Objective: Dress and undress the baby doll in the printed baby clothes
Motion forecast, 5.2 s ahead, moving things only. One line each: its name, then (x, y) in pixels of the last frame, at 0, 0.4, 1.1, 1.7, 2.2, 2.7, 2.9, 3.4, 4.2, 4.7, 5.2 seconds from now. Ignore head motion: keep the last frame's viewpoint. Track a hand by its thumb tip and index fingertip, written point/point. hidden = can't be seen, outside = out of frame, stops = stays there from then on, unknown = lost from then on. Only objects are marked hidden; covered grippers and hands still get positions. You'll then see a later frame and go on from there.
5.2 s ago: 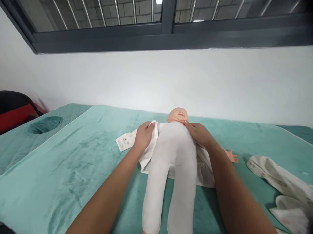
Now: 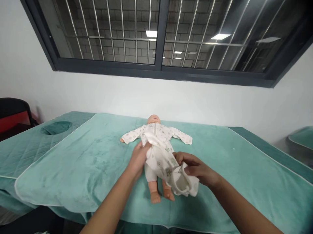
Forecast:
printed baby pants: (167, 166) (161, 160) (154, 155) (166, 198) (161, 187) (157, 187) (155, 186) (161, 188) (165, 212) (163, 185) (159, 178)
left hand: (154, 141)/(155, 142) (156, 129)/(148, 127) (147, 120)/(135, 127) (167, 155)/(163, 154) (161, 160)/(160, 154) (159, 163)/(161, 158) (154, 156)/(152, 147) (157, 170)/(158, 160) (173, 191)/(171, 187) (163, 161)/(163, 158) (153, 152)/(147, 156)
right hand: (184, 173)/(181, 170) (163, 139)/(161, 126) (157, 100)/(157, 109) (165, 131)/(155, 142) (161, 151)/(149, 149) (159, 147)/(150, 146) (158, 169)/(151, 173) (170, 176)/(158, 169) (175, 193)/(176, 193) (175, 166)/(173, 165) (172, 160)/(172, 158)

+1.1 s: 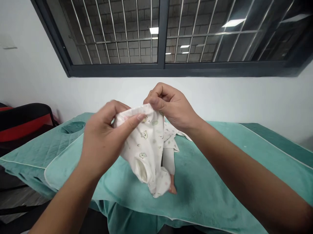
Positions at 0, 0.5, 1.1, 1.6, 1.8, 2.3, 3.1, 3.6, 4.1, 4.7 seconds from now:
printed baby pants: (146, 146) (161, 186) (160, 178) (157, 179) (155, 177) (161, 179) (167, 202) (166, 179) (162, 172) (158, 171)
left hand: (142, 117)/(131, 123) (163, 148)/(160, 148) (160, 154)/(160, 149) (159, 157)/(162, 153) (154, 151)/(154, 143) (157, 163)/(159, 155) (174, 184)/(172, 181) (166, 156)/(166, 154) (155, 148)/(150, 152) (158, 148)/(158, 149)
right hand: (146, 98)/(151, 106) (162, 127)/(154, 138) (160, 146)/(151, 145) (160, 142)/(152, 142) (157, 162)/(153, 166) (170, 169)/(160, 164) (178, 187)/(179, 187) (178, 162)/(176, 161) (176, 156)/(176, 154) (169, 150)/(165, 145)

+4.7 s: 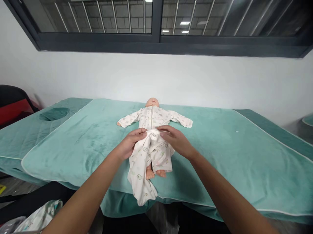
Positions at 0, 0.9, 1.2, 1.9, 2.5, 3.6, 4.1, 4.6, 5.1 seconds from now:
printed baby pants: (148, 159) (146, 159) (148, 159) (152, 168) (154, 181) (146, 168) (147, 158) (151, 150) (143, 163)
left hand: (149, 134)/(149, 136) (148, 141)/(150, 142) (148, 138)/(150, 136) (144, 154)/(146, 152) (144, 176)/(146, 173) (138, 156)/(137, 160) (138, 140)/(137, 146) (139, 132)/(138, 134) (145, 177)/(136, 172)
right hand: (162, 137)/(157, 131) (148, 140)/(143, 141) (151, 155)/(144, 149) (146, 159)/(147, 157) (149, 162)/(150, 163) (146, 154)/(150, 155) (153, 141)/(149, 140) (151, 132)/(152, 134) (145, 160)/(144, 153)

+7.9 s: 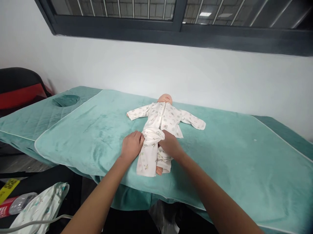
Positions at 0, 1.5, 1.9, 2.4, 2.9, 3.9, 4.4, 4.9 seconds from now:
printed baby shirt: (163, 118) (166, 114) (177, 122) (184, 113) stops
printed baby pants: (153, 151) (157, 150) (157, 150) (155, 152) (156, 151) (158, 146) (160, 141) (160, 143)
left hand: (142, 135)/(141, 140) (157, 121)/(156, 121) (132, 118)/(133, 119) (148, 135)/(150, 133) (145, 132)/(151, 132) (150, 122)/(148, 125) (153, 111)/(151, 112) (153, 116)/(153, 118)
right hand: (161, 139)/(159, 138) (171, 121)/(172, 122) (200, 129)/(205, 132) (167, 148)/(172, 148) (166, 143)/(173, 143) (173, 129)/(174, 132) (173, 114)/(178, 119) (175, 115)/(178, 123)

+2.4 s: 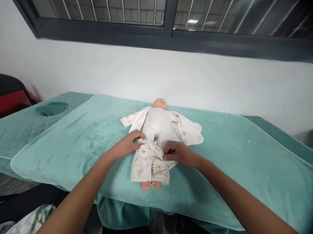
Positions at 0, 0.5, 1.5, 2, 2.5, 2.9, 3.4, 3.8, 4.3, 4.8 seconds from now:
baby doll: (157, 128) (157, 128) (157, 128) (157, 128) (157, 128) (157, 123) stops
printed baby pants: (152, 162) (153, 161) (154, 155) (156, 148) (156, 151) (156, 150) (158, 148) (158, 149) (158, 151) (157, 152)
left hand: (143, 145)/(145, 142) (140, 141)/(146, 141) (144, 130)/(143, 134) (147, 117)/(145, 118) (148, 122)/(147, 125) (146, 130)/(150, 127) (150, 124)/(146, 124) (149, 123)/(146, 121) (147, 122)/(146, 119) (152, 122)/(148, 124)
right hand: (164, 158)/(168, 157) (162, 152)/(170, 152) (169, 136)/(170, 139) (168, 120)/(173, 125) (170, 121)/(174, 128) (172, 129)/(172, 129) (173, 127)/(177, 127) (173, 126)/(175, 123) (175, 124)/(174, 124) (171, 125)/(172, 125)

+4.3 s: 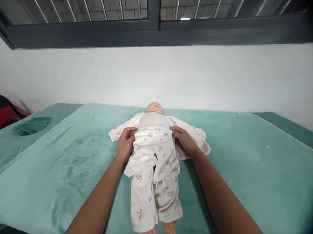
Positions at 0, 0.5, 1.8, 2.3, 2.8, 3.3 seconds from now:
printed baby pants: (154, 170) (152, 173) (153, 161) (155, 159) stops
left hand: (137, 136)/(136, 131) (143, 136)/(137, 138) (139, 128)/(139, 130) (140, 140)/(145, 139) (141, 137)/(147, 133) (144, 136)/(147, 134)
right hand: (172, 135)/(171, 134) (166, 138)/(168, 137) (170, 122)/(173, 127) (169, 127)/(174, 133) (167, 129)/(168, 134) (167, 132)/(163, 130)

